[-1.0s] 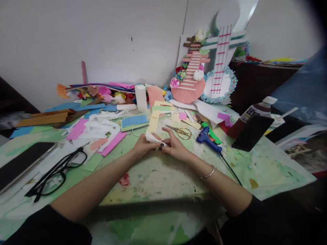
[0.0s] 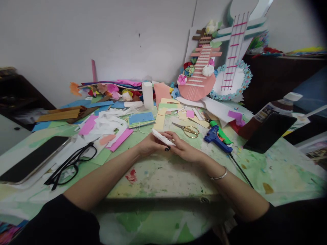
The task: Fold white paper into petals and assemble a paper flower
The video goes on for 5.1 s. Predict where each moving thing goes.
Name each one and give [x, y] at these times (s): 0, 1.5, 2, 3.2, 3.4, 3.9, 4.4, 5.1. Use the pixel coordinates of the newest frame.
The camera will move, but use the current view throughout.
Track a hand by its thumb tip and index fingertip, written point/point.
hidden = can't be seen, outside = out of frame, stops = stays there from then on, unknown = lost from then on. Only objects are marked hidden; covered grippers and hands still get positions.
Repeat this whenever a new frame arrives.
white folded paper petal bundle: [163, 138] [162, 133] [163, 133] [164, 132] [164, 131] [166, 128] [169, 127] [169, 127]
left hand: [168, 150]/[171, 139] [164, 137]/[163, 133] [164, 133]/[163, 134] [162, 133]/[162, 125] [161, 132]/[160, 124] [160, 131]/[156, 121] [160, 130]/[155, 120] [157, 128]/[154, 125]
right hand: [169, 147]/[162, 133] [170, 140]/[169, 134] [170, 138]/[168, 136] [172, 139]/[169, 133] [171, 139]/[170, 130] [176, 134]/[176, 127] [180, 130]/[179, 125] [180, 132]/[180, 125]

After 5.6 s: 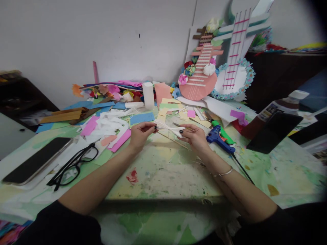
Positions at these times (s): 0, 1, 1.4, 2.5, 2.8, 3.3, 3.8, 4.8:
white folded paper petal bundle: [170, 128] [168, 127] [163, 133] [169, 139] [166, 140] [168, 143] [171, 144] [166, 146]
left hand: [156, 127]/[155, 125] [156, 126]/[152, 122] [164, 133]/[165, 131] [168, 137]/[167, 138] [165, 136]/[164, 139] [169, 141]/[167, 142] [166, 140]/[164, 143] [167, 135]/[165, 139]
right hand: [180, 133]/[181, 127] [180, 133]/[181, 129] [174, 139]/[172, 137] [169, 143]/[168, 143] [168, 141]/[174, 138] [170, 142]/[169, 144] [176, 136]/[175, 138] [174, 135]/[170, 136]

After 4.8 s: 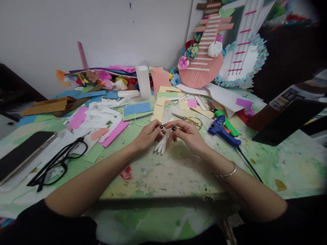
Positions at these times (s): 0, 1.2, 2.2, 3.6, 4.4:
white folded paper petal bundle: [164, 140] [161, 132] [157, 136] [155, 133] [156, 115]
gold-handled scissors: [189, 120] [186, 122] [170, 137] [177, 130] [175, 134]
left hand: [165, 128]/[163, 132] [153, 124]/[152, 129] [156, 122]/[156, 126] [141, 126]/[149, 114] [153, 122]/[154, 121]
right hand: [172, 128]/[169, 129] [181, 127]/[181, 121] [171, 144]/[170, 137] [172, 132]/[174, 130] [181, 133]/[169, 142]

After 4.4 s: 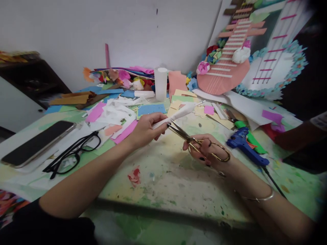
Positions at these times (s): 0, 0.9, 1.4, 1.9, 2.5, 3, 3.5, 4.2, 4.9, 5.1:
white folded paper petal bundle: [173, 118] [174, 122] [175, 121] [170, 118] [175, 127] [183, 130] [184, 132] [185, 139] [179, 144] [179, 145]
gold-handled scissors: [197, 143] [192, 142] [190, 143] [202, 137] [202, 127] stops
left hand: [169, 125]/[170, 124] [170, 128]/[172, 129] [170, 129]/[173, 129] [165, 125]/[168, 125] [169, 129]/[169, 135] [179, 136]/[183, 137] [181, 141]/[186, 139] [178, 146]/[185, 147] [176, 146]/[186, 131] [176, 147]/[186, 131]
right hand: [202, 142]/[185, 150] [200, 142]/[180, 148] [192, 145]/[178, 149] [194, 132]/[189, 129] [201, 129]/[196, 127] [193, 134]/[196, 131] [198, 132]/[201, 123] [192, 136]/[187, 137] [180, 151]/[181, 145] [181, 151]/[180, 147]

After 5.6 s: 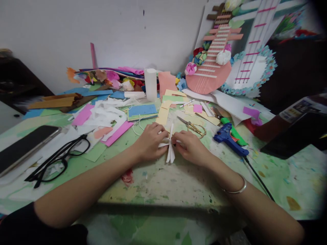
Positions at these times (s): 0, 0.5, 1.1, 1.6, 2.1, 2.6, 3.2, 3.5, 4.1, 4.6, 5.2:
left hand: [169, 146]/[168, 140] [169, 146]/[166, 147] [170, 144]/[170, 144] [167, 141]/[172, 143] [170, 142]/[171, 143] [171, 143]/[169, 146] [169, 144]/[172, 143] [166, 141]/[168, 139] [165, 143]/[165, 144] [163, 139]/[161, 137] [161, 140]/[161, 141]
right hand: [178, 144]/[172, 144] [170, 151]/[171, 152] [175, 145]/[174, 145] [177, 141]/[172, 140] [176, 142]/[173, 142] [176, 144]/[174, 145] [174, 143]/[170, 144] [178, 143]/[173, 140] [179, 145]/[177, 145] [182, 140]/[180, 140] [182, 142]/[177, 144]

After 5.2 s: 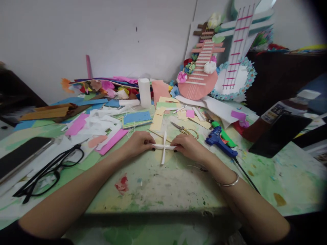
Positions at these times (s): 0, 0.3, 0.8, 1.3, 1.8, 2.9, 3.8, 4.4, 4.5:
white folded paper petal bundle: [164, 147] [163, 145] [156, 140] [156, 140] [167, 147] [169, 159] [168, 156] stops
thin wooden stick: [165, 140] [165, 140] [165, 140] [165, 140] [165, 137] [166, 136] [175, 125] [174, 127] [174, 127]
left hand: [155, 146]/[155, 147] [153, 144]/[153, 145] [154, 145]/[142, 148] [143, 132]/[145, 130] [157, 142]/[158, 132] [166, 147]/[165, 138] [171, 149]/[170, 144] [170, 146]/[165, 143] [171, 147]/[165, 144]
right hand: [176, 147]/[171, 149] [176, 145]/[173, 145] [183, 144]/[183, 145] [185, 143]/[185, 144] [171, 145]/[171, 146] [169, 144]/[169, 147] [169, 139]/[173, 140] [168, 141]/[172, 141] [167, 143]/[171, 142]

